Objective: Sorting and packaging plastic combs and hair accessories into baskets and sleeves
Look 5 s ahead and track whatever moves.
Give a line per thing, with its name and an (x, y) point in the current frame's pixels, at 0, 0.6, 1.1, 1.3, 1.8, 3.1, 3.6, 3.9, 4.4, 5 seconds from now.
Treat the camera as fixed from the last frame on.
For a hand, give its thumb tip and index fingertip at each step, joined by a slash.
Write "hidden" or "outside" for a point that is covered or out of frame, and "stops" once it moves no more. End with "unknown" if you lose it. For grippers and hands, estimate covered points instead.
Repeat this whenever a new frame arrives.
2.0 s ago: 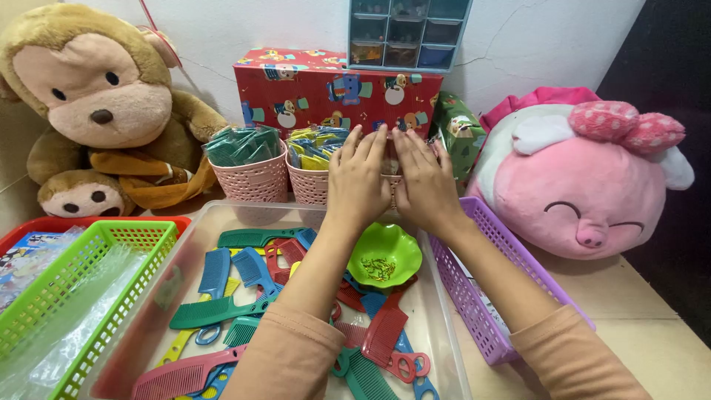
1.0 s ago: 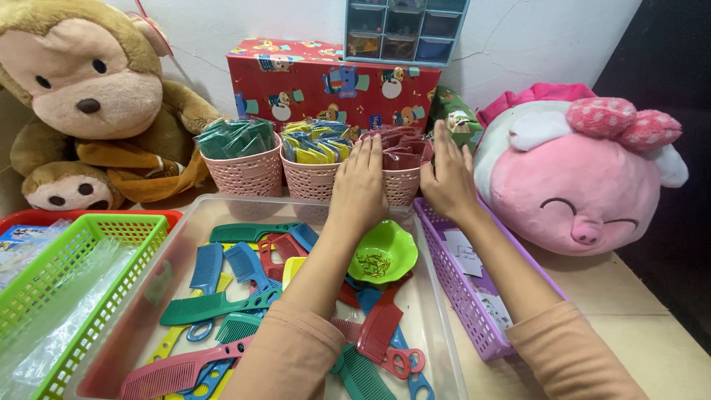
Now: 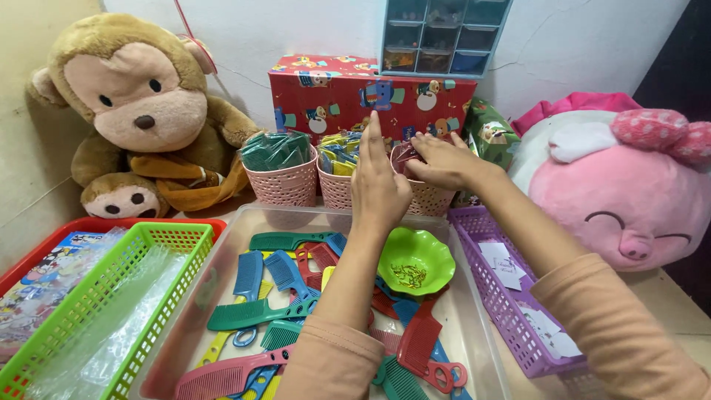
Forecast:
clear plastic sleeve: hidden hidden hidden hidden hidden (125, 298) (121, 297) (137, 281) (144, 235) (158, 234)
left hand: (389, 180)/(372, 113) (387, 178)/(373, 114) (473, 171)/(441, 179) (473, 213)/(432, 227) (434, 276)/(395, 297) (76, 343)/(71, 347) (87, 368)/(87, 371) (92, 358)/(89, 358) (91, 364)/(71, 326) (74, 357)/(37, 305)
right hand: (404, 161)/(411, 140) (427, 166)/(405, 146) (417, 215)/(409, 188) (421, 231)/(416, 206) (392, 272)/(393, 255) (109, 341)/(128, 319) (116, 349)/(127, 345) (112, 336)/(111, 338) (125, 320)/(105, 306) (110, 314)/(66, 284)

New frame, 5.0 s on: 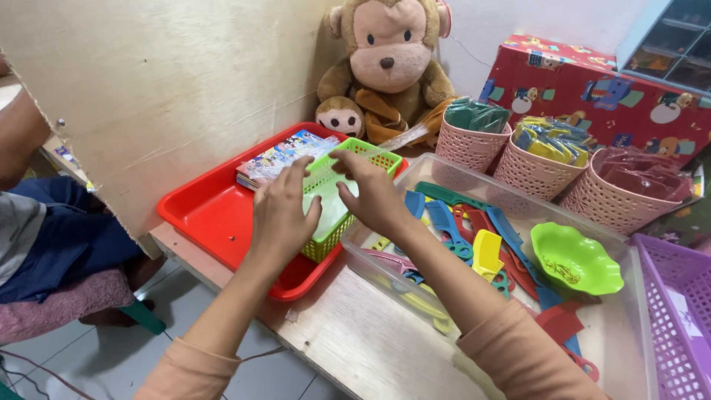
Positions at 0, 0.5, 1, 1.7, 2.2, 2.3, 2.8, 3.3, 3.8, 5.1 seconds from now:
clear plastic sleeve: (389, 144) (447, 82) (555, 252) (552, 271) (575, 296) (573, 298) (566, 288) (566, 287) (561, 300) (532, 291)
left hand: (315, 202)/(312, 160) (374, 168)/(383, 145) (573, 199)/(593, 186) (539, 273)/(528, 258) (572, 324)/(571, 325) (563, 307)/(574, 313) (535, 294)/(558, 291) (544, 291)/(558, 276) (532, 314)/(531, 313) (520, 335)/(506, 324)
right hand: (340, 186)/(330, 154) (387, 142)/(388, 136) (567, 295)/(562, 284) (578, 313)/(566, 310) (570, 313)/(568, 306) (570, 311)/(566, 298) (568, 311)/(561, 312) (574, 310)/(562, 310) (570, 317)/(566, 315) (536, 346)/(522, 316)

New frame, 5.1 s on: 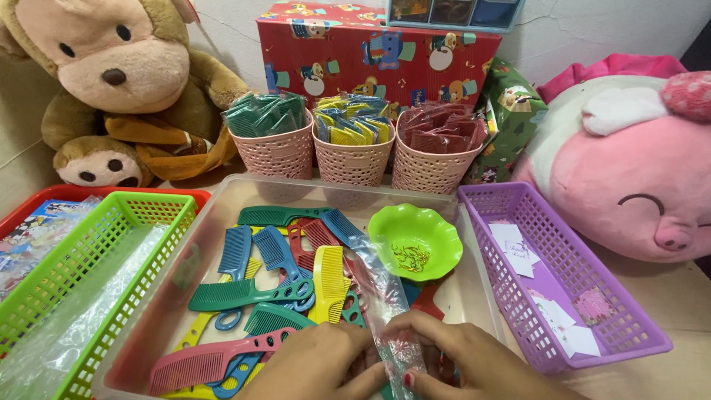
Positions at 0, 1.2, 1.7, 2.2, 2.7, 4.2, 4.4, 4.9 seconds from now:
clear plastic sleeve: (386, 306) (352, 312) (285, 345) (285, 342) (278, 341) (291, 339) stops
dark green comb with holed handle: (394, 374) (394, 374) (385, 371) (385, 364) (387, 362) (385, 312) (380, 312) (378, 313)
left hand: (386, 370)/(374, 355) (347, 326)/(345, 311) (348, 335)/(355, 307) (344, 339)/(352, 302) (347, 340)/(351, 299) (349, 295)/(323, 333) (345, 296)/(325, 325) (342, 296)/(324, 325)
right hand: (404, 376)/(383, 343) (443, 371)/(391, 366) (404, 392)/(405, 382) (404, 393)/(406, 374) (408, 396)/(389, 369) (420, 356)/(409, 297) (414, 373)/(408, 287) (420, 371)/(410, 294)

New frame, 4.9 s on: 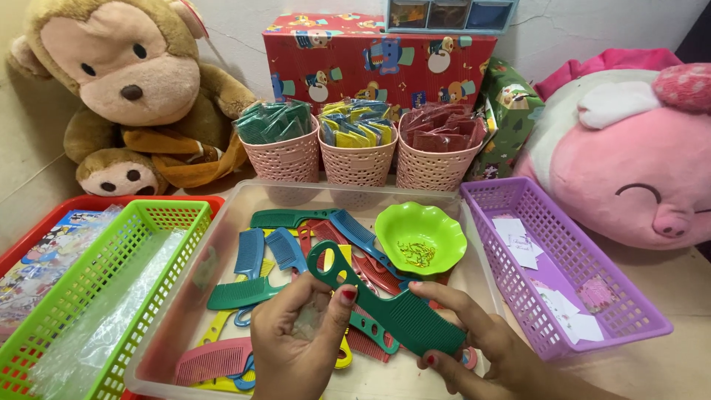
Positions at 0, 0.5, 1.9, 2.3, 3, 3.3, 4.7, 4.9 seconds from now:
left hand: (352, 289)/(336, 317) (352, 291)/(335, 318) (351, 296)/(333, 324) (352, 298)/(338, 323) (351, 299)/(337, 324) (350, 299)/(338, 324) (347, 299)/(347, 298) (347, 299)/(338, 311)
right hand: (428, 359)/(416, 287) (427, 367)/(416, 296) (427, 373)/(420, 305) (434, 371)/(426, 306) (433, 368)/(426, 308) (432, 368)/(427, 309) (436, 362)/(432, 313) (436, 360)/(432, 312)

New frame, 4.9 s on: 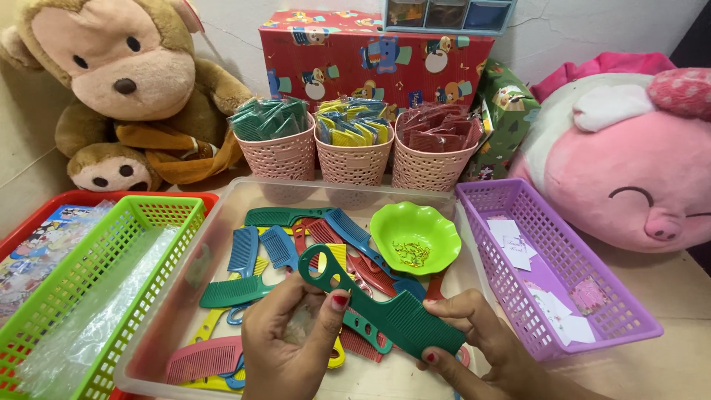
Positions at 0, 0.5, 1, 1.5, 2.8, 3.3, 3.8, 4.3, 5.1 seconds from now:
dark green comb with holed handle: (383, 310) (386, 303) (378, 298) (381, 283) (407, 254) (394, 266) (387, 273) (394, 276) (403, 274)
left hand: (343, 296)/(334, 308) (345, 289)/(329, 309) (337, 282)/(328, 298) (358, 286)/(339, 307) (401, 264)/(387, 287) (396, 280)/(381, 293) (387, 290)/(373, 305) (391, 295)/(380, 310) (404, 295)/(390, 302)
right hand: (430, 358)/(428, 310) (434, 346)/(426, 300) (427, 344)/(415, 292) (429, 340)/(419, 285) (447, 309)/(443, 270) (440, 317)/(437, 284) (439, 329)/(438, 286) (449, 331)/(468, 301) (442, 342)/(469, 318)

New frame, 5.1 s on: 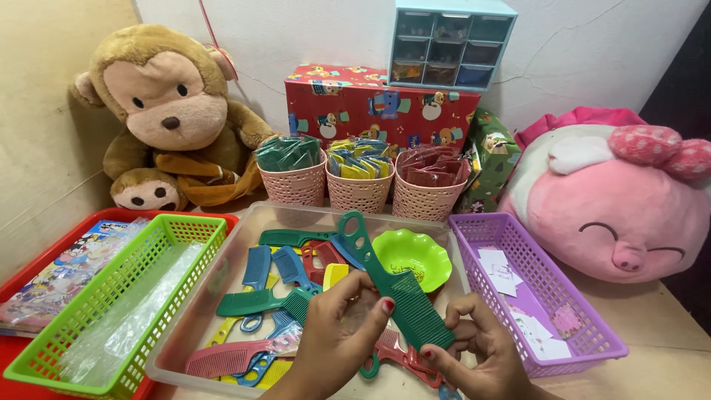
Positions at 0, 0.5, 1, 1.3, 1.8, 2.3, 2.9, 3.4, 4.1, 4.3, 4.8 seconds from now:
dark green comb with holed handle: (393, 287) (402, 288) (404, 288) (401, 287) (371, 268) (365, 263) (357, 256) (360, 258) (389, 279) (389, 273) (359, 255)
left hand: (391, 301)/(381, 307) (401, 314)/(404, 290) (402, 317)/(398, 295) (402, 314)/(400, 296) (373, 292)/(365, 277) (363, 288)/(355, 260) (357, 284)/(348, 257) (356, 284)/(352, 257) (388, 307)/(383, 269) (387, 297)/(385, 260) (356, 281)/(347, 252)
right hand: (426, 350)/(450, 329) (413, 362)/(428, 301) (422, 356)/(434, 281) (423, 356)/(431, 286) (421, 355)/(416, 299) (423, 358)/(412, 301) (425, 357)/(411, 301) (428, 357)/(414, 306) (419, 364)/(427, 276) (417, 358)/(422, 274) (419, 357)/(405, 297)

